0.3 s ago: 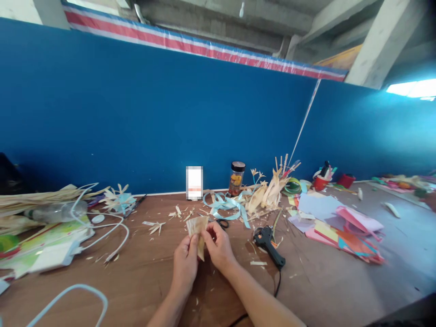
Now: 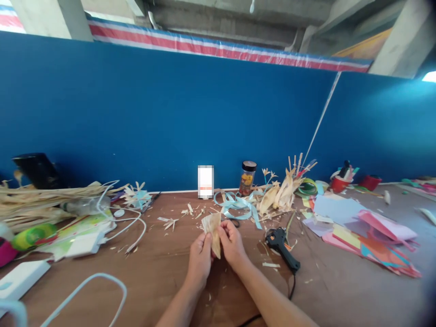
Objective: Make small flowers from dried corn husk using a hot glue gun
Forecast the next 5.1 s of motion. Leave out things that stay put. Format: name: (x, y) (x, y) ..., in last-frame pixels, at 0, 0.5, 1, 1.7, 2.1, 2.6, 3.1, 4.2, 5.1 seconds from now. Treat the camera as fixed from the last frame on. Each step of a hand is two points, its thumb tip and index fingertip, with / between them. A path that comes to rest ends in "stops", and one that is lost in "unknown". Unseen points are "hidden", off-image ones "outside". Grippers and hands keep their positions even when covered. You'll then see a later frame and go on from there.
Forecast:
triangular piece of dried corn husk: (213, 230) (213, 233) (220, 236) (214, 237) (215, 236) (213, 233) (214, 234) (208, 229) (183, 221)
left hand: (213, 234)/(216, 244) (208, 232)/(209, 227) (212, 238)/(216, 222) (209, 238)/(214, 231) (213, 236)/(213, 228) (212, 235)/(210, 225) (212, 236)/(211, 225) (195, 227)/(204, 229) (180, 226)/(181, 222)

